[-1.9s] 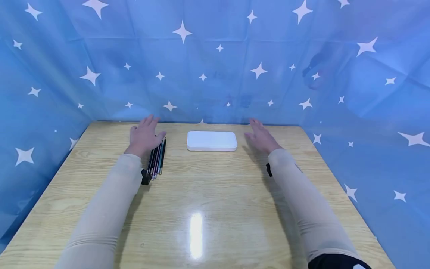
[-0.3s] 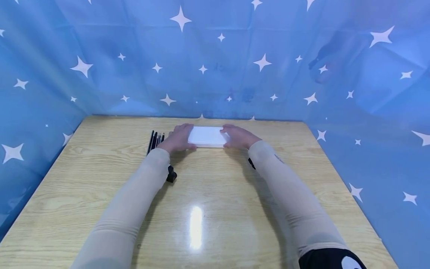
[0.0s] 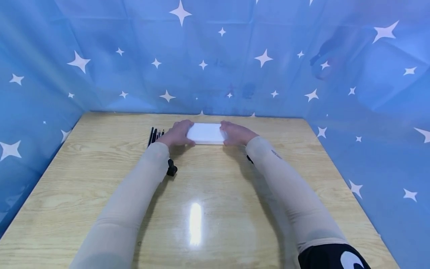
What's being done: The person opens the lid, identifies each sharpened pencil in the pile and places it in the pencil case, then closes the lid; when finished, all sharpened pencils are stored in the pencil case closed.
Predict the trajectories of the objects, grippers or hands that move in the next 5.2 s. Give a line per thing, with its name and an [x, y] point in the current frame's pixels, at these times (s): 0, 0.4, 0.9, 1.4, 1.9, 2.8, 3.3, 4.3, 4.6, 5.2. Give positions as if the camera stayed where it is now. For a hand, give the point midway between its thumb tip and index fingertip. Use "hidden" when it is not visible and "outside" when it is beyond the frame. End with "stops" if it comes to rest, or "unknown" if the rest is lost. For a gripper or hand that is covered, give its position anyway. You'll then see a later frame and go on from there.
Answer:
right hand: [227, 135] [226, 135] [221, 134] [220, 134] [221, 133] [221, 133] [221, 132] [228, 129] [230, 126] [233, 118]

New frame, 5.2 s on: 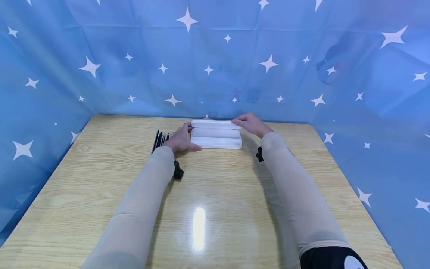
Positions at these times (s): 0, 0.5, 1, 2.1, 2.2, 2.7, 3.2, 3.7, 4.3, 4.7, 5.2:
black sharpened pencil: hidden hidden hidden hidden hidden hidden [166, 152] [166, 152] [170, 152] [173, 151] [176, 152]
right hand: [237, 122] [240, 112] [245, 110] [242, 131] [240, 133] [239, 136] unknown

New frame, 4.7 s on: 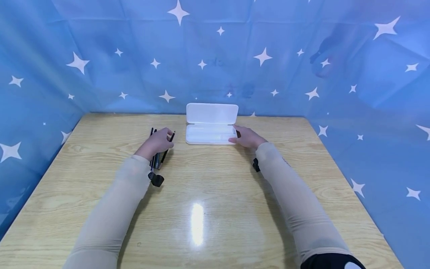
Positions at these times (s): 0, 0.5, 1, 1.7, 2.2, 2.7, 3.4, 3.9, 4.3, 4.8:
black sharpened pencil: [167, 148] [171, 150] [170, 145] [174, 141] [179, 131] [183, 118] [195, 113] [202, 119] [210, 123] [210, 132]
left hand: [178, 138] [177, 142] [179, 142] [184, 132] [186, 125] [188, 113] [202, 108] [210, 117] [216, 124] [216, 132]

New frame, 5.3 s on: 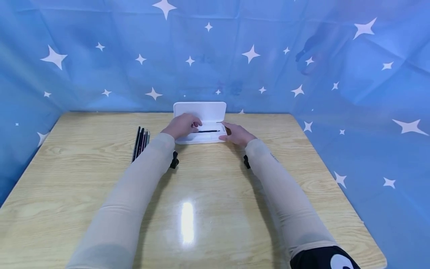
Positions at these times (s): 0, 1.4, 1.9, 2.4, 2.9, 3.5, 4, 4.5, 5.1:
teal sharpened pencil: [148, 146] [148, 146] [147, 152] [154, 153] [155, 153] [158, 152] [157, 149] [161, 142] [168, 130]
left hand: [205, 129] [159, 121] [162, 126] [171, 130] [168, 140] [166, 144] [167, 143] [170, 136] [176, 124]

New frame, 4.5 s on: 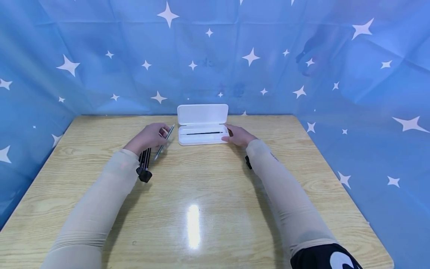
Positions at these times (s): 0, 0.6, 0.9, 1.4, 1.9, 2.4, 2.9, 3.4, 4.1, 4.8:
teal sharpened pencil: [165, 142] [172, 131] [176, 123] [182, 113] [186, 114] [188, 118] [201, 126] [200, 130] stops
left hand: [174, 137] [180, 126] [183, 119] [187, 111] [191, 113] [195, 115] [206, 127] [206, 128] [179, 117] [160, 118]

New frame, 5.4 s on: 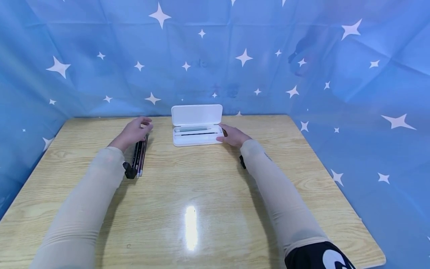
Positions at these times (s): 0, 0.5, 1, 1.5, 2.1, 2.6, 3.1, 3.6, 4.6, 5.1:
dark pencil with eraser tip: [144, 154] [152, 156] [154, 155] [155, 155] [155, 144] [160, 135] [167, 124] [171, 116] [176, 114] [188, 116]
left hand: [158, 122] [168, 130] [165, 148] [164, 148] [165, 136] [169, 128] [174, 119] [178, 112] [182, 111] [194, 114]

